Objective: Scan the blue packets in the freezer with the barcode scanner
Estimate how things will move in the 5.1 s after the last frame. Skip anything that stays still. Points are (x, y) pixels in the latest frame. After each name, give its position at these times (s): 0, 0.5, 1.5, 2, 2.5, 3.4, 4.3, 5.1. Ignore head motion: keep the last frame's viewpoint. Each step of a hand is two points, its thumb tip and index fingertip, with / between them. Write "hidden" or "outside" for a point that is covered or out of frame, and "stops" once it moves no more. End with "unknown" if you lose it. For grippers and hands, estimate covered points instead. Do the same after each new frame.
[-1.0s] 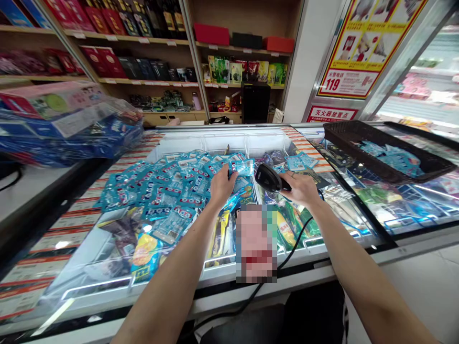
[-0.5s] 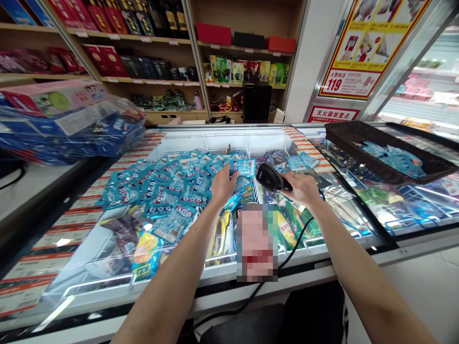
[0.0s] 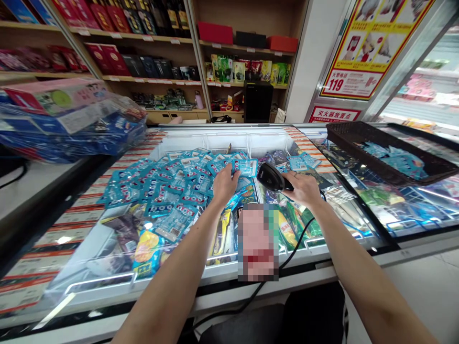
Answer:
black corded barcode scanner: (273, 178) (272, 178) (273, 178) (273, 177) (282, 172) (289, 167) (291, 166) (287, 167)
small blue packet: (247, 168) (247, 168) (247, 168) (247, 168) (243, 165) (287, 188) stops
small blue packet: hidden hidden hidden hidden hidden hidden (273, 173) (262, 170)
left hand: (239, 172)/(235, 172) (239, 172)/(235, 171) (239, 172)/(235, 171) (239, 172)/(235, 172) (236, 173)/(230, 155) (242, 177)/(246, 174) (268, 181)/(276, 174) (262, 174)/(258, 161)
right hand: (282, 187)/(282, 177) (282, 188)/(282, 177) (282, 188)/(281, 177) (283, 187)/(281, 176) (290, 182)/(291, 172) (296, 179)/(298, 169) (300, 176)/(300, 167) (295, 178)/(295, 169)

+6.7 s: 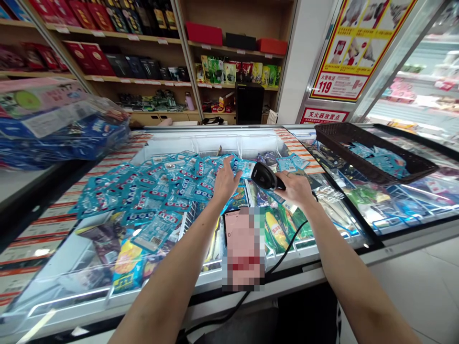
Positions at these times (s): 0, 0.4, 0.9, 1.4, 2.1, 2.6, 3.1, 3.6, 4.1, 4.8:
black corded barcode scanner: (266, 178) (266, 178) (269, 175) (286, 170) (284, 173) (280, 176) (277, 179) (272, 179) (270, 180) (280, 174)
small blue packet: hidden hidden hidden hidden (265, 184) (259, 180) (254, 175) (250, 169) stops
left hand: (242, 171)/(232, 157) (243, 171)/(232, 158) (241, 170)/(232, 155) (243, 176)/(250, 172) (258, 183)/(256, 183) (258, 183)/(258, 170) (256, 181)/(256, 169) (248, 174)/(249, 161) (247, 174)/(249, 160) (244, 172)/(247, 159)
right hand: (276, 187)/(275, 177) (276, 188)/(276, 177) (279, 186)/(278, 175) (293, 180)/(296, 171) (291, 184)/(293, 173) (288, 186)/(288, 175) (285, 188)/(286, 177) (283, 189)/(281, 178) (281, 190)/(280, 180) (288, 184)/(290, 174)

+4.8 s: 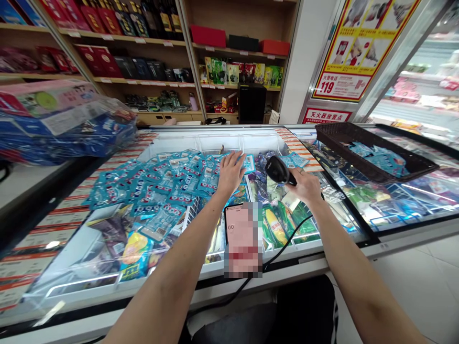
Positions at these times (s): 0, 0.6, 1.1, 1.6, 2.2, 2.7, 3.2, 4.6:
black corded barcode scanner: (279, 171) (307, 159) (315, 156) (312, 155) (283, 173) (281, 173) (273, 170) (268, 175)
small blue packet: hidden (289, 161) (289, 161) (277, 166) (261, 173) (255, 168) (250, 170) (247, 169)
left hand: (244, 169)/(248, 156) (252, 172)/(257, 166) (280, 169)/(285, 159) unknown
right hand: (287, 181)/(288, 171) (310, 171)/(316, 164) (317, 166)/(323, 162) (313, 166)/(318, 160) (292, 183)/(291, 172) (289, 183)/(289, 171) (282, 181)/(281, 170) (279, 185)/(279, 174)

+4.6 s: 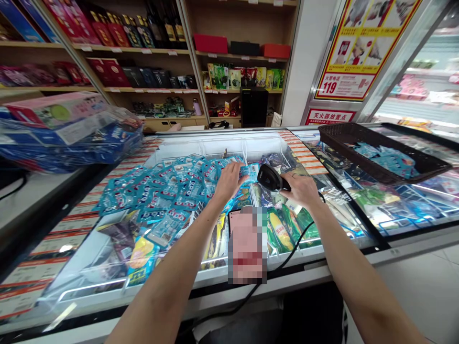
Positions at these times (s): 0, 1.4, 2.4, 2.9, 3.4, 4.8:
black corded barcode scanner: (271, 179) (276, 178) (271, 179) (263, 181) (239, 184) (239, 183)
left hand: (248, 176)/(245, 165) (232, 178)/(234, 172) (256, 180)/(259, 168) (220, 176)/(214, 166) (212, 174)/(205, 166) (215, 174)/(207, 167)
right hand: (282, 189)/(282, 177) (284, 187)/(283, 178) (282, 189)/(281, 179) (276, 189)/(274, 178) (257, 190)/(255, 178) (257, 191)/(256, 179)

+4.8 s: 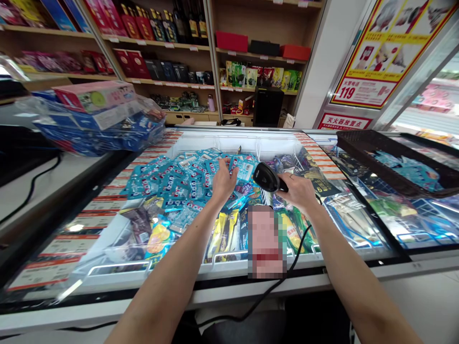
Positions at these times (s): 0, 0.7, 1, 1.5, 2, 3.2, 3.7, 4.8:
black corded barcode scanner: (268, 179) (279, 176) (281, 175) (282, 177) (282, 177) (280, 181) (240, 174) (182, 191)
small blue packet: (244, 169) (251, 173) (254, 171) hidden hidden hidden hidden hidden
left hand: (238, 169)/(230, 161) (249, 179)/(251, 173) (247, 176)/(254, 166) (249, 177)/(252, 151) (261, 192)/(248, 155) (232, 203)/(231, 202) (257, 185)/(254, 179) (190, 197)/(191, 195)
right hand: (278, 189)/(278, 177) (286, 185)/(287, 176) (283, 186)/(286, 174) (281, 185)/(291, 160) (277, 191)/(288, 157) (288, 200)/(292, 185) (241, 207)/(248, 185) (219, 201)/(219, 200)

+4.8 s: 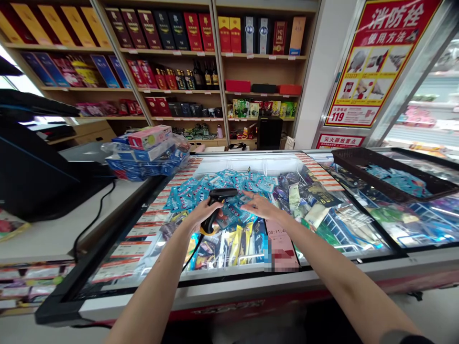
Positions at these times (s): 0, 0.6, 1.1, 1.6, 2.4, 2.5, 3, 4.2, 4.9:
black corded barcode scanner: (219, 201) (224, 185) (257, 183) (262, 188) (263, 192) (263, 193) (261, 190) (257, 191) (257, 192)
small blue packet: hidden (265, 184) (291, 176) (287, 175) (284, 181) (284, 181) (301, 179) (306, 186) (306, 186)
small blue packet: hidden hidden hidden hidden hidden hidden (277, 180) (279, 187) (282, 188)
left hand: (225, 205)/(223, 205) (227, 197)/(222, 190) (253, 194)/(253, 185) (255, 196)/(254, 192) (255, 199)/(256, 194) (256, 199)/(257, 194) (254, 198)/(254, 193) (250, 198)/(250, 192) (251, 198)/(249, 193)
right hand: (244, 208)/(243, 209) (266, 190)/(265, 181) (288, 178)/(289, 177) (296, 177)/(293, 180) (292, 182)/(292, 186) (292, 182)/(292, 186) (305, 180)/(302, 185) (283, 192)/(280, 189) (283, 191)/(289, 183)

